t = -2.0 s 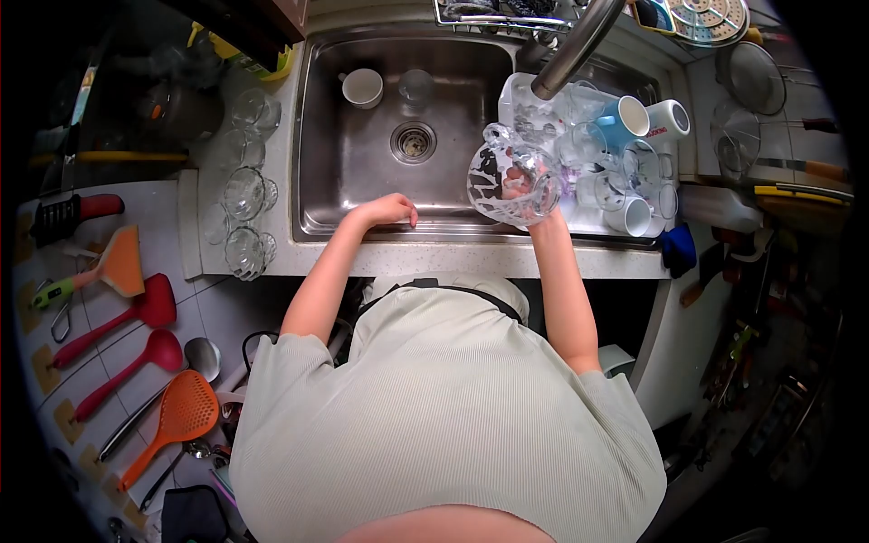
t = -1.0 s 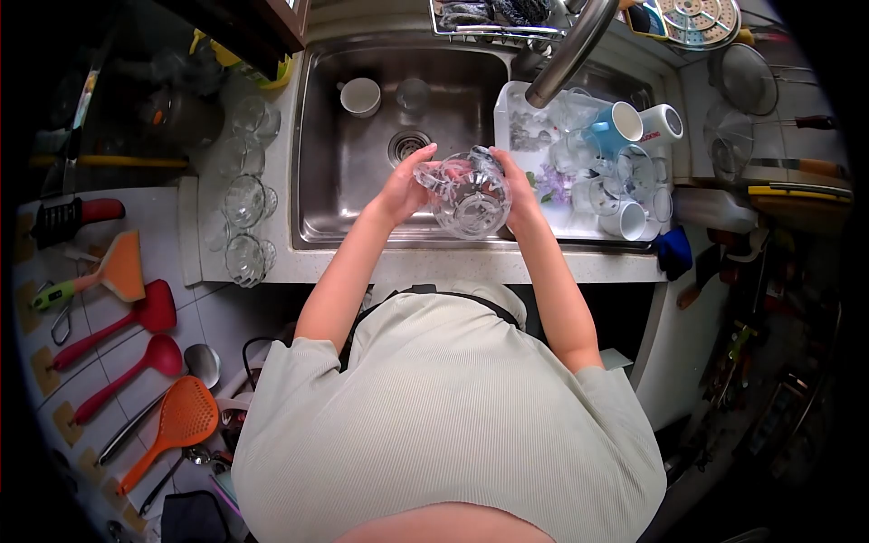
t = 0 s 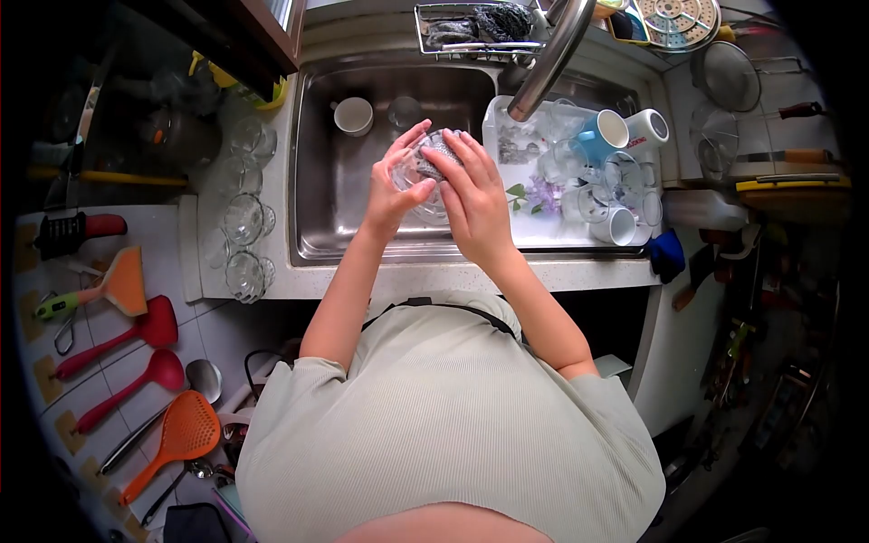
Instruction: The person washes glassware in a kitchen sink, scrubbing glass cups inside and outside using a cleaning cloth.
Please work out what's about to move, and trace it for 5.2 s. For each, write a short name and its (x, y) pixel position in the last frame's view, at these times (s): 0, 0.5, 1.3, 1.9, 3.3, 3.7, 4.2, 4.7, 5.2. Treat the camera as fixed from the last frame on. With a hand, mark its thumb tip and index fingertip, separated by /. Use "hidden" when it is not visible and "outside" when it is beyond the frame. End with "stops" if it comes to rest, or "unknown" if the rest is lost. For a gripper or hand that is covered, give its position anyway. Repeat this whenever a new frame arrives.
clear glass pitcher: (424, 174) (456, 151) (497, 210) (534, 204) stops
gray cleaning cloth: (437, 153) (466, 193) (533, 208) (528, 215) hidden hidden hidden hidden (481, 163)
left hand: (430, 183)/(438, 148) (452, 181)/(434, 167) (445, 155)/(472, 165) (442, 131)/(486, 132) (459, 126)/(489, 124) (461, 129)/(492, 126) (456, 138)/(485, 137) (460, 147)/(480, 149) (416, 188)/(397, 195)
right hand: (451, 180)/(438, 149) (482, 164)/(457, 144) (523, 197)/(518, 195) (511, 215)/(535, 221) (539, 51)/(552, 59) (542, 51)/(553, 58) (543, 55)/(554, 62) (549, 50)/(562, 55) (477, 156)/(476, 145)

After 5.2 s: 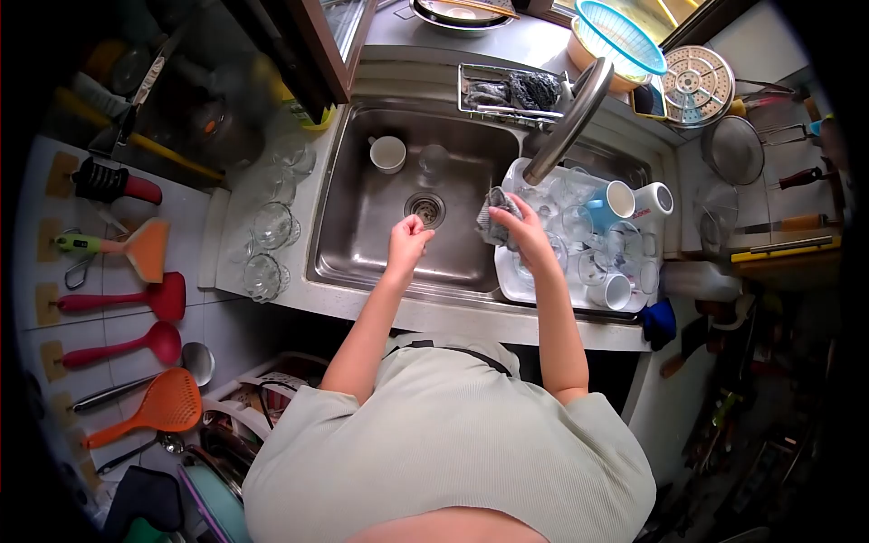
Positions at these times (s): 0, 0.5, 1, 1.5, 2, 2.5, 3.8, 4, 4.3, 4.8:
gray cleaning cloth: (494, 217) (377, 207) (301, 166) (326, 183) (390, 230) (424, 232) (465, 240) (449, 233) (440, 220) (419, 213)
small clear glass cup: (296, 156) (296, 156) (296, 156) (318, 162) (368, 205) (418, 236) (462, 253) (439, 230) (432, 227) (416, 223)
left hand: (434, 230)/(416, 234) (358, 226)/(356, 218) (319, 195)/(309, 193) (326, 194)/(314, 190) (336, 191)/(366, 187) (397, 213)/(422, 213) (470, 268)/(478, 240) (470, 247)/(452, 216) (448, 243)/(445, 217) (429, 236)/(421, 196)
right hand: (492, 210)/(492, 201) (378, 199)/(370, 192) (298, 172)/(295, 157) (328, 183)/(328, 173) (387, 234)/(381, 217) (442, 234)/(437, 219) (469, 217)/(471, 229) (439, 217)/(451, 223) (438, 195)/(442, 204) (412, 199)/(424, 205)

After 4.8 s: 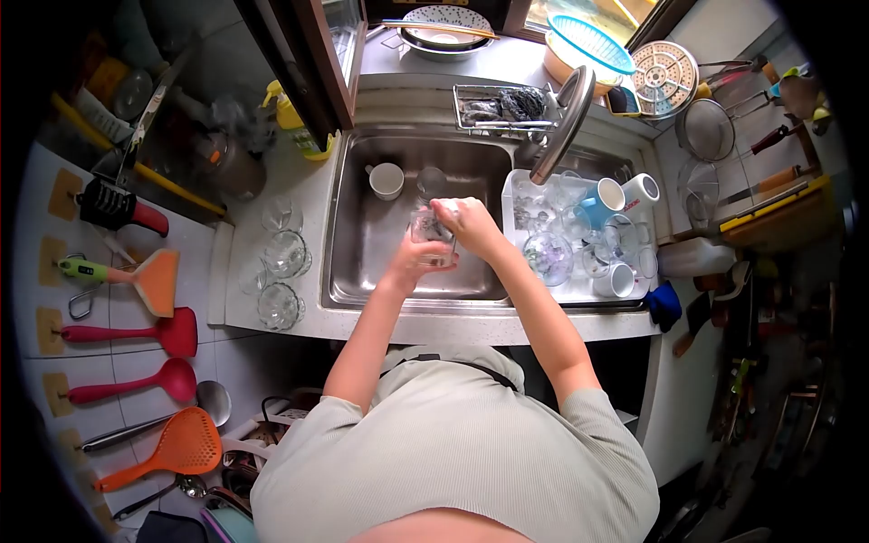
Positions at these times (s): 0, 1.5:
left hand: (449, 244)/(434, 210) (415, 248)/(438, 226)
right hand: (431, 210)/(440, 217) (426, 184)/(434, 214)

